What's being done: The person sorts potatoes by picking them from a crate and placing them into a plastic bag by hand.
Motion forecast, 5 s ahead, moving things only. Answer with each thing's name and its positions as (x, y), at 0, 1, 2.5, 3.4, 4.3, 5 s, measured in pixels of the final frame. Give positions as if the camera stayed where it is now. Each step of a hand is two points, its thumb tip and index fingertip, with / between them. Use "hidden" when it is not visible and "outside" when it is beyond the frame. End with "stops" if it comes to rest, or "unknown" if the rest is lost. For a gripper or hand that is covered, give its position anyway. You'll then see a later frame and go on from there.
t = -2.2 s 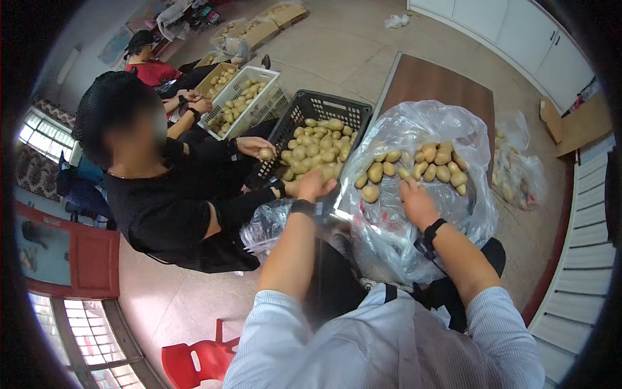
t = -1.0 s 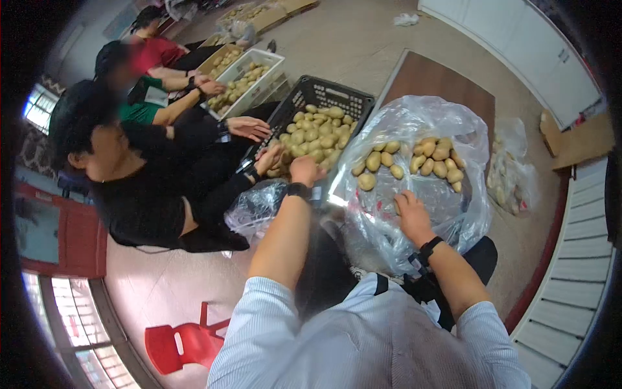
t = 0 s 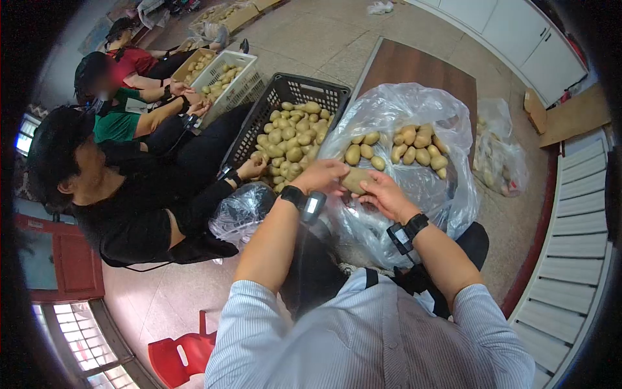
large oblong potato: (357, 181) (293, 158) (284, 140) hidden hidden hidden
bunch of yellow potatoes: (362, 152) (362, 152) (358, 147) (368, 148) (370, 145) (381, 148)
left hand: (345, 170)/(345, 170) (298, 168)/(294, 168) (326, 153)/(314, 142) (323, 156)/(314, 146) (324, 151)/(314, 142) (323, 154)/(316, 149)
right hand: (363, 181)/(357, 174) (364, 185)/(365, 184) (340, 161)/(344, 140) (347, 177)/(343, 168) (370, 165)/(365, 148) (355, 150)/(350, 144)

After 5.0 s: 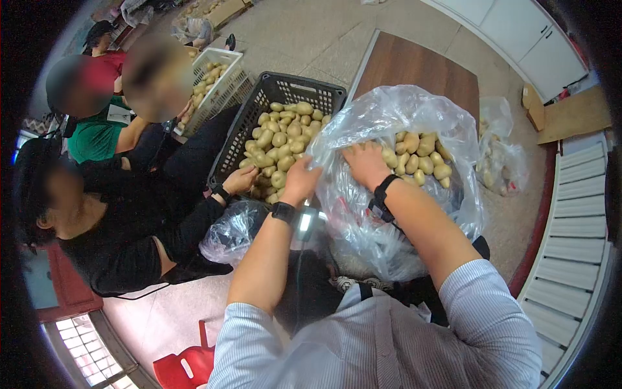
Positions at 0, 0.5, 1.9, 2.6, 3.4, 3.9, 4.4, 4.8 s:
yellow potato: hidden hidden (386, 205) (364, 207) (293, 166) hidden hidden hidden
brownish oval potato: hidden hidden hidden (415, 227) (408, 211) (411, 212) (450, 238) (468, 239)
bunch of yellow potatoes: (381, 158) (394, 182) (399, 189) stops
left hand: (319, 168)/(311, 160) (329, 181)/(318, 172) (355, 198)/(349, 192) (364, 195)/(366, 199) (296, 166)/(287, 161) (291, 171)/(282, 170) (269, 280)/(263, 273) (293, 302)/(288, 298)
right hand: (353, 162)/(348, 155) (377, 199)/(370, 190) (388, 216)/(387, 204) (363, 213)/(365, 198) (408, 224)/(407, 211) (406, 225)/(408, 215) (443, 214)/(436, 212) (462, 215)/(456, 214)

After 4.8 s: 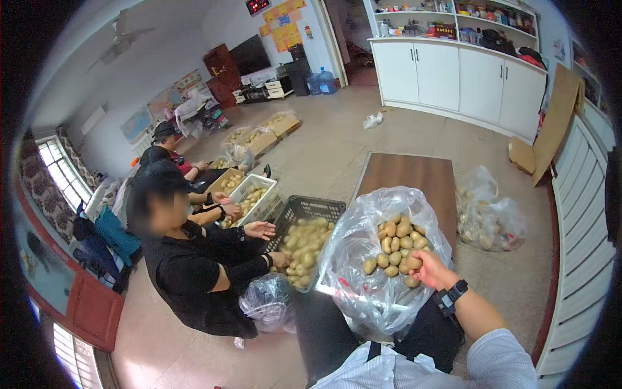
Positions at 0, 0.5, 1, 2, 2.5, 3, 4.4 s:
brownish oval potato: (413, 263) (404, 257) (414, 271) (430, 266) (411, 245) (387, 288) (344, 303)
left hand: (305, 361)/(302, 360) (318, 337)/(315, 335) (316, 354)/(313, 352) (333, 334)/(330, 332) (321, 339)/(319, 337) (319, 351)/(318, 348) (348, 291)/(359, 298)
right hand: (414, 254)/(411, 256) (408, 251)/(405, 254) (412, 262)/(411, 264) (426, 259)/(425, 262) (411, 249)/(405, 250) (387, 278)/(386, 282) (350, 299)/(354, 291)

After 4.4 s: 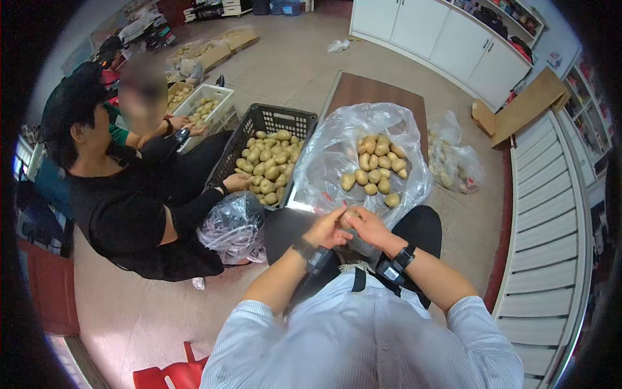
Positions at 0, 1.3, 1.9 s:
brownish oval potato: (347, 219) (266, 177) hidden
left hand: (343, 206)/(353, 214) (261, 170)/(263, 172) (267, 169)/(270, 170)
right hand: (348, 215)/(348, 207) (382, 195)/(393, 182) (381, 196)/(386, 185)

